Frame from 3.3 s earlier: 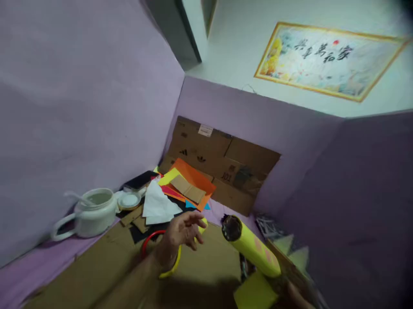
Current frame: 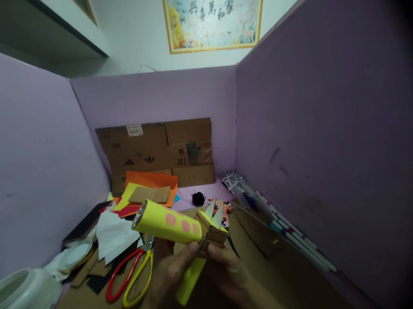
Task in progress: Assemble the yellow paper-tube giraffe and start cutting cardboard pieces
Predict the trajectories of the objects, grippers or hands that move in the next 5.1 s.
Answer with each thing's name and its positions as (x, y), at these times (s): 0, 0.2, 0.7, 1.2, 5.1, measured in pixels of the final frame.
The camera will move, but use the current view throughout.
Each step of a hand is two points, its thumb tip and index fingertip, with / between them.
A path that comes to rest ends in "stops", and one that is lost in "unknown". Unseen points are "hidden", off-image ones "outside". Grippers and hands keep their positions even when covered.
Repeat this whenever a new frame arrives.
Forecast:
yellow paper-tube giraffe with pink spots: (187, 230) (184, 233) (184, 235) (185, 236) (195, 222)
right hand: (208, 252)/(198, 227) (207, 257)/(196, 222) (204, 266)/(194, 226) (204, 269)/(194, 226) (213, 246)/(206, 221)

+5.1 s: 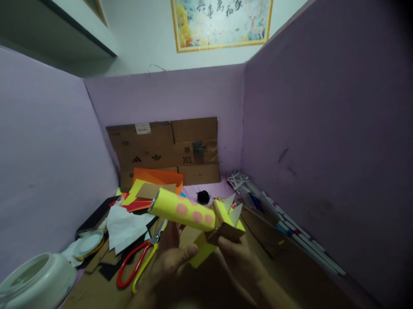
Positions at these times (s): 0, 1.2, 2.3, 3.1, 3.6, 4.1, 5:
yellow paper-tube giraffe with pink spots: (201, 218) (193, 235) (208, 211) (202, 226) (205, 225) (209, 223) (204, 224)
short yellow paper tube: hidden hidden (175, 221) (169, 242) (171, 242) (170, 247) (168, 246)
right hand: (218, 242)/(211, 218) (211, 248)/(213, 224) (225, 223)/(224, 202) (214, 241)/(218, 224) unknown

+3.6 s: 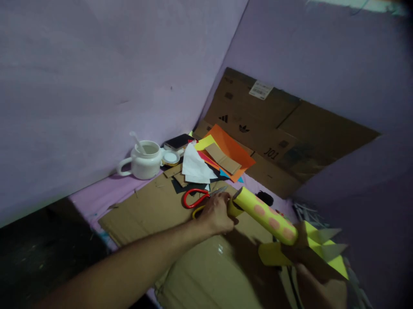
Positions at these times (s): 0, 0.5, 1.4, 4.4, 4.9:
left hand: (236, 222)/(233, 203) (218, 221)/(226, 192) (228, 222)/(234, 195) (231, 224)/(234, 209) (235, 225)/(238, 200)

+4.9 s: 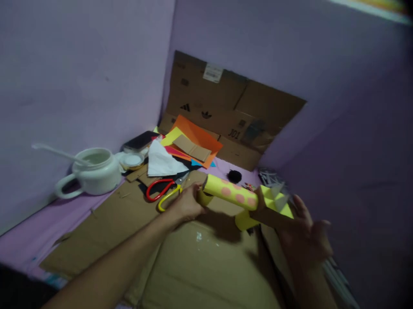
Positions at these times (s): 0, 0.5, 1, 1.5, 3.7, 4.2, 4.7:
yellow paper-tube giraffe with pink spots: (246, 199) (237, 192) (240, 193) (238, 194) (244, 202) (246, 201) (244, 198)
short yellow paper tube: (205, 197) (222, 204) (222, 205) (221, 205) (206, 197) (206, 198) (208, 200)
left hand: (209, 211)/(209, 187) (215, 211)/(209, 191) (215, 209)/(209, 193) (218, 207)/(210, 192) (204, 216)/(208, 194) (205, 215)/(208, 191) (208, 212)/(209, 188)
right hand: (328, 219)/(296, 199) (338, 217)/(314, 199) (259, 228)/(267, 193) (253, 223)/(255, 204) unknown

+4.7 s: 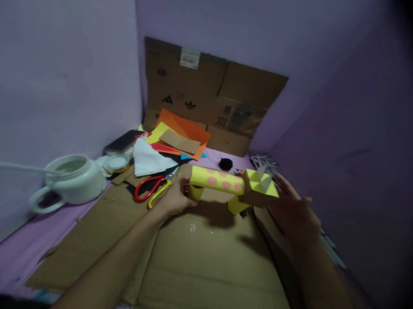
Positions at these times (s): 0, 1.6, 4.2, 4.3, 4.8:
yellow paper-tube giraffe with pink spots: (232, 185) (221, 179) (241, 179) (239, 179) (226, 179)
left hand: (198, 203)/(198, 180) (212, 184)/(209, 147) (262, 198)/(258, 186) (256, 193)/(256, 170) (202, 167)/(190, 151)
right hand: (306, 192)/(279, 176) (234, 204)/(237, 185) (239, 209)/(236, 193) (240, 207)/(236, 191) (232, 205)/(233, 196)

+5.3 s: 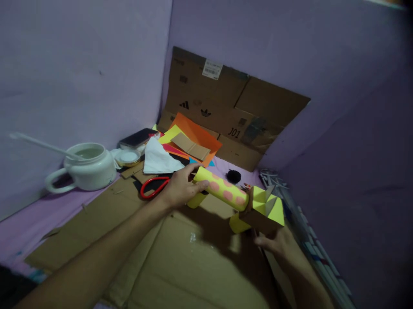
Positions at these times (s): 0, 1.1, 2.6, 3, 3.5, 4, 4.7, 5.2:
yellow paper-tube giraffe with pink spots: (236, 197) (263, 199) (256, 203) (264, 210) (260, 213) (255, 216) (255, 215) (284, 208)
left hand: (209, 182)/(205, 166) (281, 201)/(263, 179) (225, 184)/(219, 171) (224, 194)/(224, 180) (239, 207)/(234, 200) (240, 207)/(230, 207) (240, 206)/(231, 203) (298, 178)/(295, 158)
right hand: (251, 236)/(250, 207) (287, 218)/(267, 202) (288, 234)/(279, 201) (286, 239)/(271, 222) (284, 239)/(267, 217) (269, 242)/(253, 218) (263, 239)/(255, 223) (292, 218)/(274, 205)

